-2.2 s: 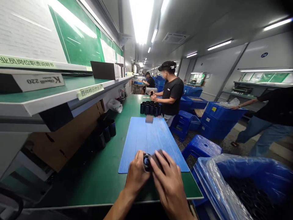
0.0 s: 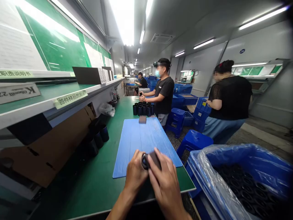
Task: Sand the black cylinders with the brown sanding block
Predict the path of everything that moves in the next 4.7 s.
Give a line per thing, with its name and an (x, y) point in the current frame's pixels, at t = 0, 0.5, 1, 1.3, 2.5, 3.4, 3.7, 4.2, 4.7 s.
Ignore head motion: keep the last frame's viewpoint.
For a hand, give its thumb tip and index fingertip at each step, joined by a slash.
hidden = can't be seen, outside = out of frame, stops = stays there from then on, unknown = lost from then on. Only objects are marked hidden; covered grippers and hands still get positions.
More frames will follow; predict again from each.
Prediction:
black cylinder: (145, 161) (146, 164) (143, 161) (144, 160) (145, 161) (147, 164) (142, 163) (131, 170) (138, 162)
brown sanding block: (155, 161) (155, 165) (166, 149) (157, 163) (166, 146) (153, 160) (166, 143) (137, 162) (153, 161)
left hand: (146, 160)/(148, 159) (146, 160)/(148, 160) (146, 164)/(146, 156) (146, 161)/(147, 159) (148, 164)/(147, 156) (147, 162)/(150, 160) (146, 165)/(141, 156) (139, 168)/(137, 161) (144, 168)/(139, 157)
right hand: (150, 163)/(144, 150) (148, 163)/(143, 149) (167, 155)/(168, 141) (153, 168)/(146, 153) (166, 148)/(165, 137) (150, 157)/(149, 142) (166, 138)/(164, 131) (138, 170)/(133, 155) (153, 162)/(153, 150)

